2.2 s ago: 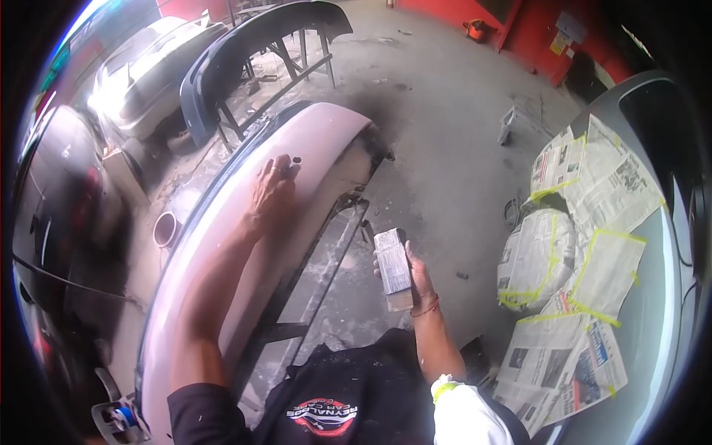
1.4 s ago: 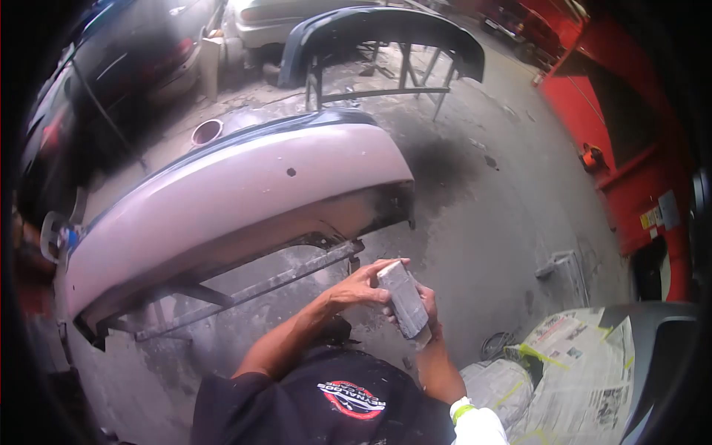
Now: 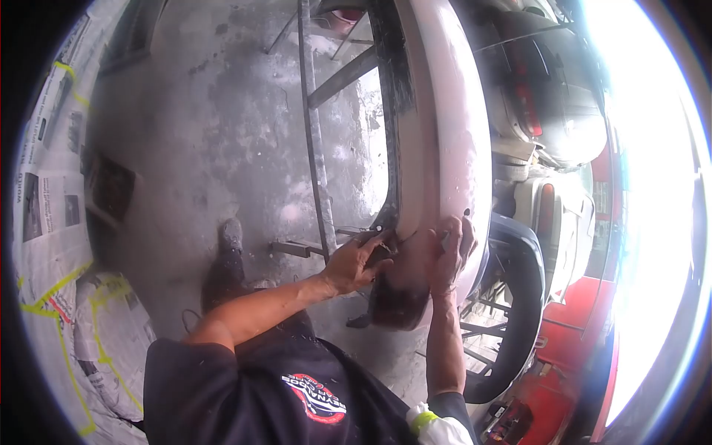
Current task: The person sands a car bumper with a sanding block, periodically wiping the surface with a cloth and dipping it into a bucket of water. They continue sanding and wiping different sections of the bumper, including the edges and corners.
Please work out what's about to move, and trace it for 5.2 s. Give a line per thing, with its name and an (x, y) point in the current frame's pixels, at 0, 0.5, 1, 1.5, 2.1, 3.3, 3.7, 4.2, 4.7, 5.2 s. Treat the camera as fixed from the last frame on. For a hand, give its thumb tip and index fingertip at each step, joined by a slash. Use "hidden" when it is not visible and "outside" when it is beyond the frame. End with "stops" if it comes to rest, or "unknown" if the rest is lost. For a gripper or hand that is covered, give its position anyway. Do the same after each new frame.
sanding block wrapped in gray sandpaper: (380, 249) (386, 244) (375, 258) (387, 245) (396, 240) (391, 249) (395, 247) (402, 239) (400, 243) (387, 250)
small blue cloth: (446, 238) (451, 209) (456, 179) (455, 178) (454, 177) (455, 166) stops
left hand: (390, 267)/(386, 230) (396, 258)/(387, 226) (378, 273)/(389, 247) (388, 267)/(399, 238) (393, 263)/(398, 237) (395, 262)/(397, 236) (397, 263)/(399, 238) (405, 256)/(406, 230) (403, 257)/(405, 233) (393, 263)/(399, 237)
right hand: (438, 231)/(454, 219) (423, 213)/(433, 223) (448, 160)/(455, 171) (447, 159)/(454, 170) (446, 160)/(452, 163) (449, 158)/(456, 145) stops

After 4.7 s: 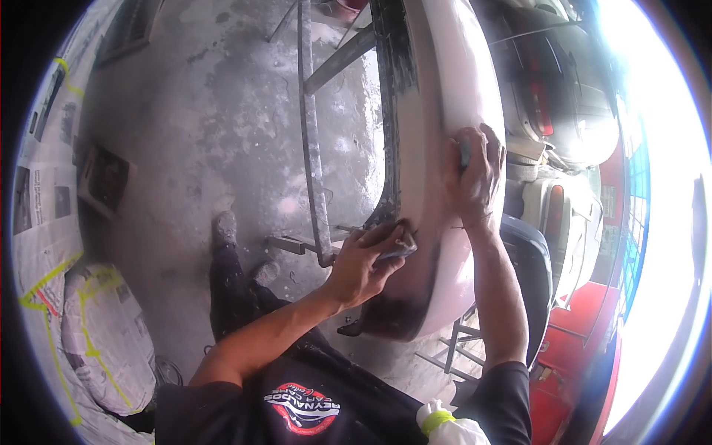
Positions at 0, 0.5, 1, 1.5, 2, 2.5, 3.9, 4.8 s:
sanding block wrapped in gray sandpaper: (395, 246) (380, 254) (376, 258) (409, 235) (409, 234) (412, 228) (368, 263) (374, 247)
left hand: (398, 263)/(401, 234) (387, 269)/(395, 239) (388, 272)/(394, 242) (414, 253)/(416, 228) (414, 258)/(411, 226) (419, 243)/(418, 217) (364, 281)/(376, 250) (375, 266)/(385, 237)

